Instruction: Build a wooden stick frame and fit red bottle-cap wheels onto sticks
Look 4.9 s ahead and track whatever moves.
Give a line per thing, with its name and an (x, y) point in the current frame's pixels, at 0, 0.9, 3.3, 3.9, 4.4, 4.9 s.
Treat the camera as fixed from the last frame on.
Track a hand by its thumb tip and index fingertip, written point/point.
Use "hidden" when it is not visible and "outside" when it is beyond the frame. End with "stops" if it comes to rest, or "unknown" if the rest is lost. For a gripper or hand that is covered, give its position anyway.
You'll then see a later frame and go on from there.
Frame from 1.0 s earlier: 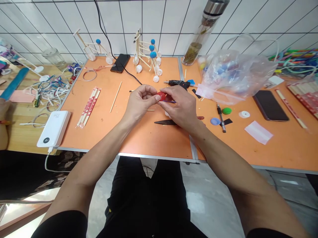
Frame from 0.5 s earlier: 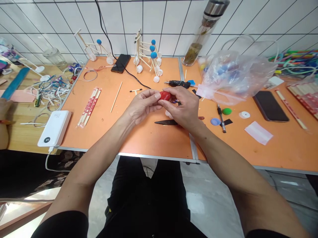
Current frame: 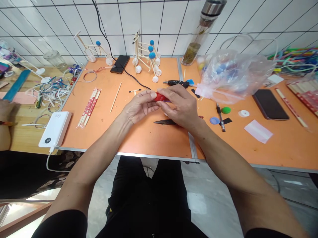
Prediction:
red bottle cap: (158, 97) (157, 98) (152, 100) stops
red bottle cap: (161, 97) (160, 97) (149, 101) stops
clear plastic bag of bottle caps: (234, 72) (234, 72) (233, 68) (234, 69) (235, 70) (244, 68)
left hand: (160, 93)/(153, 95) (159, 98)/(154, 95) (153, 99)/(149, 95) stops
right hand: (159, 101)/(154, 91) (157, 97)/(160, 93) (232, 61)/(231, 75) unknown

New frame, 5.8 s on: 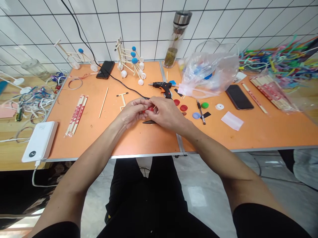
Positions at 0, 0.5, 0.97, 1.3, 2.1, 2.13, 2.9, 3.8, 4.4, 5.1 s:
red bottle cap: (150, 108) (142, 104) (144, 103) (143, 100) (143, 98) (143, 98) (146, 100) stops
red bottle cap: (170, 99) (191, 93) hidden hidden (190, 99) stops
red bottle cap: (176, 102) (176, 102) (176, 102) (180, 95) (146, 98) (147, 98) (148, 99) (151, 98) stops
left hand: (149, 107)/(149, 105) (141, 99)/(146, 99) (145, 102)/(143, 99) (148, 103)/(144, 97) (147, 98)/(143, 95) (147, 98)/(143, 95) (152, 103)/(145, 97) (151, 100)/(148, 96) (150, 98)/(147, 95) (150, 97)/(147, 94)
right hand: (148, 111)/(149, 111) (190, 96)/(186, 94) (180, 104)/(175, 99) (181, 97)/(175, 93) (148, 103)/(148, 100) (148, 103)/(148, 100) (149, 103)/(145, 100) (147, 103)/(147, 99) stops

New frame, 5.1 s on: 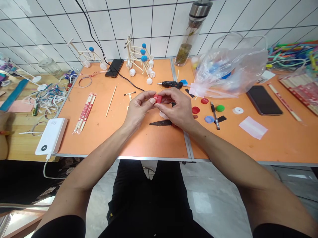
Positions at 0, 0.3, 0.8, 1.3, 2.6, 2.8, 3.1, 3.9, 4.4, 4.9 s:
red bottle cap: (156, 99) (156, 99) (156, 98) (157, 99) (156, 100) (156, 100) (152, 98) (148, 101) (138, 104) (142, 102)
red bottle cap: (160, 99) (159, 99) (159, 98) (160, 100) (159, 101) (159, 101) (175, 86) (205, 108) (193, 100) (152, 93)
left hand: (158, 98)/(155, 94) (159, 98)/(156, 95) (158, 99)/(155, 95) (162, 102)/(156, 95) (158, 99)/(152, 98) (158, 99)/(152, 98) (155, 97)/(152, 92) (150, 98)/(150, 96) (143, 98)/(144, 93) (159, 99)/(152, 90)
right hand: (154, 102)/(156, 99) (154, 102)/(156, 98) (155, 104)/(156, 97) (156, 103)/(153, 99) (157, 105)/(154, 98) (157, 105)/(154, 99) (174, 94)/(170, 87) (196, 109)/(201, 114) (196, 104)/(193, 107) (151, 98)/(155, 98)

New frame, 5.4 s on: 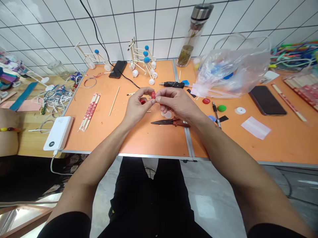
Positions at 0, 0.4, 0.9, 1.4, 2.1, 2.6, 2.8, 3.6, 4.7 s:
red bottle cap: (143, 102) (142, 101) (141, 100) (141, 102) (140, 104) (139, 102) (139, 102) (155, 100) (158, 97)
red bottle cap: (154, 95) (152, 93) (154, 96) (156, 97) (149, 93) (145, 91) (145, 91) (152, 94) (154, 96)
red bottle cap: hidden (162, 93) (158, 97) (160, 98) (195, 93) (197, 106) stops
left hand: (163, 99)/(154, 93) (157, 95)/(152, 90) (161, 101)/(156, 96) (161, 99)/(157, 96) (152, 90)/(147, 92) (145, 86)/(145, 92) (145, 87)/(146, 93) (158, 99)/(152, 93) (161, 101)/(153, 94)
right hand: (152, 99)/(156, 100) (154, 100)/(155, 91) (154, 101)/(150, 97) (154, 102)/(153, 98) (191, 98)/(188, 97) (151, 106)/(147, 107) (145, 106)/(142, 109) (160, 104)/(160, 103) (154, 101)/(153, 97)

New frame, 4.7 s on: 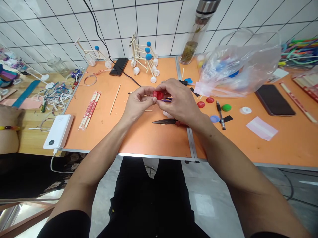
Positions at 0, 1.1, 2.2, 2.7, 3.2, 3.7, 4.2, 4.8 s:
red bottle cap: (160, 95) (159, 95) (157, 95) (157, 96) (158, 95) (157, 96) (153, 94) (156, 95)
left hand: (163, 100)/(155, 92) (161, 100)/(154, 91) (160, 100)/(152, 92) (160, 100)/(152, 93) (154, 93)/(149, 93) (153, 92)/(150, 94) (151, 87)/(148, 92) (154, 91)/(151, 94)
right hand: (156, 100)/(154, 95) (154, 99)/(152, 96) (149, 99)/(152, 96) (153, 99)/(152, 97) (154, 100)/(154, 95) (152, 103)/(151, 94) stops

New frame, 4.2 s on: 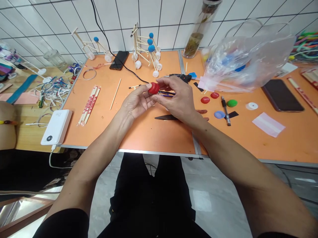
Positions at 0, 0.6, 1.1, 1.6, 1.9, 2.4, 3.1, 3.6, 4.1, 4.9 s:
red bottle cap: (156, 88) (159, 89) (158, 97) (160, 90) (160, 90) (163, 88) (165, 81) (161, 86) (161, 87) (165, 82)
red bottle cap: (152, 89) (155, 90) (155, 99) (156, 89) (155, 89) (159, 88) (153, 84) (156, 86) stops
left hand: (154, 81)/(151, 86) (157, 84)/(153, 88) (159, 97)/(153, 91) (165, 92)/(153, 84) (166, 92)/(154, 83) (160, 86)/(152, 89) (151, 82)/(147, 83) (159, 85)/(150, 84) (163, 87)/(151, 86) (156, 77)/(152, 84)
right hand: (152, 97)/(153, 84) (153, 95)/(153, 88) (150, 104)/(152, 99) (155, 95)/(152, 89) (160, 94)/(153, 89) (157, 93)/(156, 86) (157, 88)/(158, 75) (153, 94)/(154, 81) (155, 93)/(155, 85) (157, 87)/(161, 79)

